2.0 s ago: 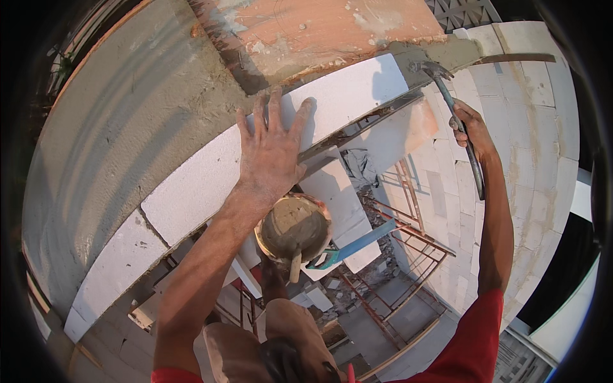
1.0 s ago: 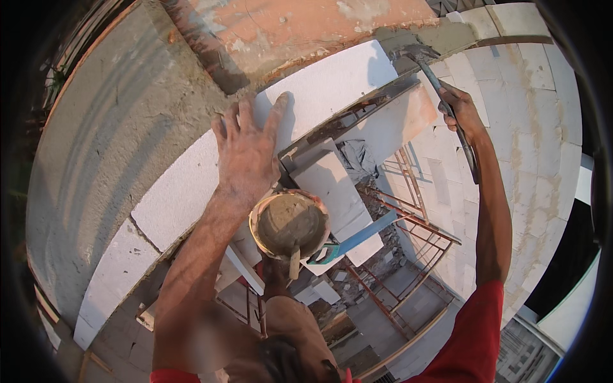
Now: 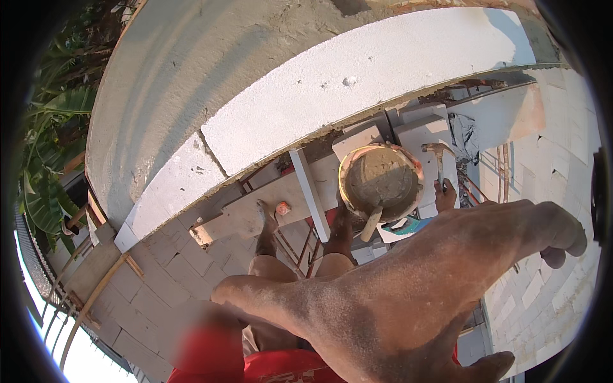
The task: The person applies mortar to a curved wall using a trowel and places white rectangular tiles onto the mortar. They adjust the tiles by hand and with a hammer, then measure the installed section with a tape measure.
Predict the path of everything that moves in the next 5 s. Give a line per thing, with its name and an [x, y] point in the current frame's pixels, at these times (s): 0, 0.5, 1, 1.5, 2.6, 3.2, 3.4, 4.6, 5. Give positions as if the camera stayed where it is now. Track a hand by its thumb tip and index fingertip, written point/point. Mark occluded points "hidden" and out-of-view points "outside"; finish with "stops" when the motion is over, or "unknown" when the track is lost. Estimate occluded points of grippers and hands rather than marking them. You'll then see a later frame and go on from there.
left hand: [524, 321]/[565, 162] [223, 145]/[208, 126] [205, 164]/[202, 165] [236, 191]/[241, 210] [244, 115]/[230, 91] [248, 115]/[232, 89] [272, 161]/[264, 132] [343, 169]/[340, 159] [351, 177]/[347, 172]
right hand: [434, 180]/[436, 183] [436, 180]/[440, 173] [438, 191]/[440, 191] [383, 247]/[381, 253] [362, 267]/[362, 269] [356, 274]/[360, 279] [355, 282]/[358, 284] [352, 272]/[354, 269] [367, 242]/[370, 239]

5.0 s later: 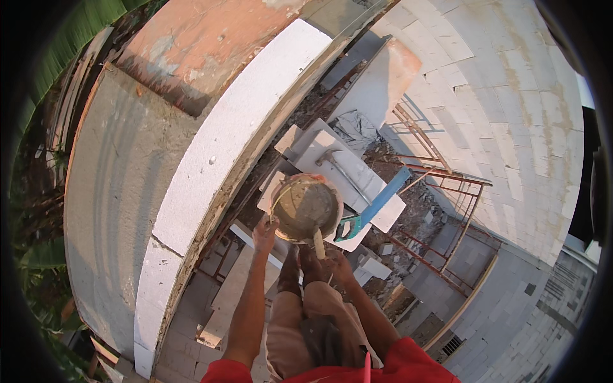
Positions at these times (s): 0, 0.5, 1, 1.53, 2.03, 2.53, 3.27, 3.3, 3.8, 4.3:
mortar bucket with yellow handle: [306, 208] [304, 209] [284, 231] [299, 179] [389, 71] [395, 57] [388, 55] [387, 56] [375, 66] [381, 87]
left hand: [277, 219]/[274, 217] [311, 226]/[304, 231] [333, 235]/[315, 241] [310, 201]/[302, 217] [373, 107]/[375, 124] [376, 78]/[376, 89] [406, 73]/[406, 83] [406, 72]/[406, 82] [400, 68]/[392, 74] [404, 98]/[405, 105]
right hand: [325, 258]/[328, 255] [417, 270]/[416, 267] [433, 333]/[431, 334] [532, 82]/[536, 81] unknown

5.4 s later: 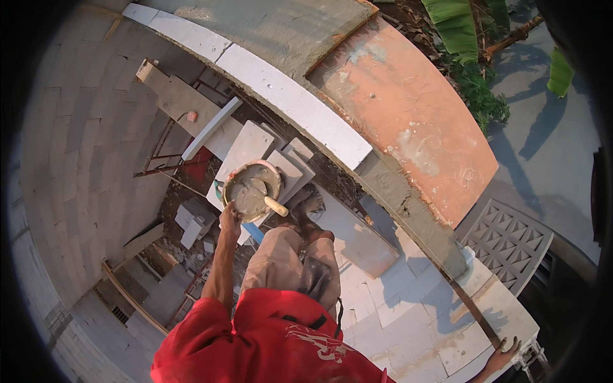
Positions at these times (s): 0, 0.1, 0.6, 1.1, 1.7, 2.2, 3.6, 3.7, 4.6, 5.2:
trowel with wooden handle: [265, 197] [265, 197] [265, 197] [265, 197] [265, 197] [265, 197] [269, 199] [269, 199] [293, 208] [321, 204]
left hand: [231, 200]/[232, 205] [231, 199]/[233, 206] [228, 196]/[231, 203] [225, 199]/[229, 204] [218, 202]/[224, 209] [225, 209]/[232, 213] [261, 238]/[261, 239] [264, 241]/[263, 241] [242, 226]/[249, 224] [234, 226]/[245, 230]
right hand: [508, 339]/[517, 338] [511, 331]/[521, 328] [462, 274]/[469, 264] [344, 249]/[346, 243] [286, 188]/[293, 181] [300, 169]/[298, 164] [286, 211]/[294, 198] [286, 212]/[294, 200] [321, 206]/[329, 221] [346, 214]/[349, 201]

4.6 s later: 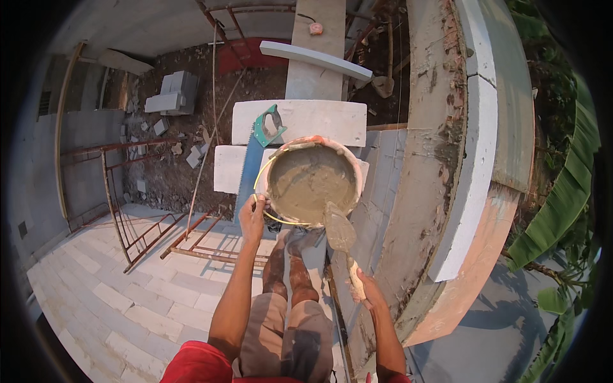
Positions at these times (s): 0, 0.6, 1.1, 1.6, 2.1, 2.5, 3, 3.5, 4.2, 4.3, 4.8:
trowel with wooden handle: [345, 247] [348, 254] [358, 218] [319, 199] [321, 218] [359, 281] [415, 337] [424, 331] [420, 327] [417, 330] [396, 298]
left hand: [260, 194]/[266, 197] [254, 184]/[256, 200] [248, 208]/[250, 212] [221, 298]/[223, 299] [224, 280]/[227, 281] [224, 264]/[224, 266] [248, 258]/[246, 262] [244, 259]/[242, 263] [245, 262]/[244, 266] [243, 263]/[242, 266] [258, 236]/[259, 235]
right hand: [362, 267]/[349, 282] [349, 276]/[362, 270] [368, 249]/[380, 248] [330, 209]/[335, 221] [331, 245]/[335, 254] [351, 309]/[343, 310] [385, 342]/[387, 344] [401, 343]/[396, 341] [403, 338]/[396, 343] [398, 345]/[391, 347] [369, 329]/[380, 323]

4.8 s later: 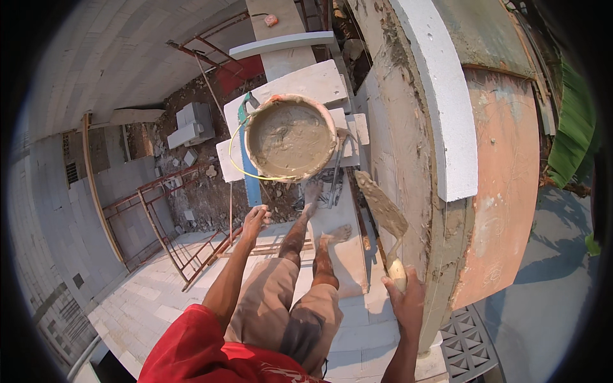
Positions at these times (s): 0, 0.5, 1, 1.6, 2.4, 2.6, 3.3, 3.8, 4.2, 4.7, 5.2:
trowel with wooden handle: [393, 228] [302, 153] [301, 173] [309, 182] [430, 297] [441, 301] [447, 315] [426, 329] [419, 285] [301, 156] [291, 166]
left hand: [264, 207]/[267, 208] [273, 181]/[278, 180] [273, 182]/[279, 182] [272, 209]/[274, 208] [294, 222]/[294, 219] [289, 222]/[289, 219] [288, 230]/[289, 229] [293, 232]/[293, 230] [290, 229]/[291, 228] [268, 228]/[272, 230] [267, 229]/[271, 231]
right hand: [384, 280]/[400, 273] [303, 171]/[318, 169] [313, 190]/[320, 202] [322, 218]/[328, 221] [418, 319]/[428, 320] [428, 323]/[433, 323] [447, 341]/[448, 344] [407, 343]/[415, 344] [396, 322]/[407, 318] [297, 172]/[310, 174] [301, 182]/[305, 193]

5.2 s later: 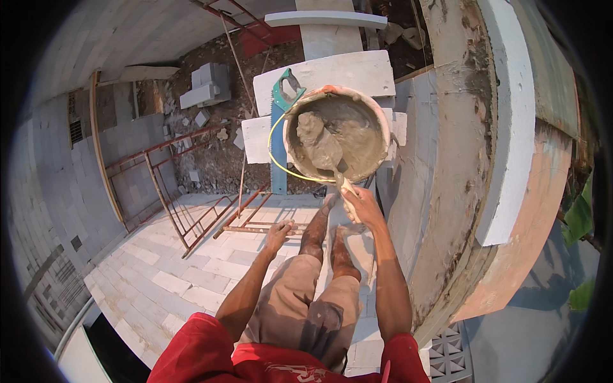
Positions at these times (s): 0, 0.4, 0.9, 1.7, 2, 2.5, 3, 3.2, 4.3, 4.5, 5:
trowel with wooden handle: [333, 168] [354, 212] [416, 344] [434, 333] [424, 344] [413, 352] [407, 272] [373, 184] [389, 283] [413, 341] [413, 354]
left hand: [291, 223]/[293, 223] [288, 220]/[291, 219] [302, 221]/[300, 217] [316, 231]/[314, 226] [314, 233]/[311, 227] [313, 232]/[312, 230] [313, 234]/[312, 228] [298, 230]/[299, 228] [282, 223]/[283, 222] [289, 222]/[288, 219] [311, 223]/[308, 218]
right hand: [343, 189]/[343, 199] [374, 260]/[373, 259] [396, 372]/[401, 366] [428, 354]/[423, 357] [420, 361]/[416, 364] [406, 370]/[401, 372] [399, 315]/[407, 307] [373, 215]/[386, 212] [388, 329]/[392, 316] [390, 370]/[397, 363] [390, 364]/[395, 365]

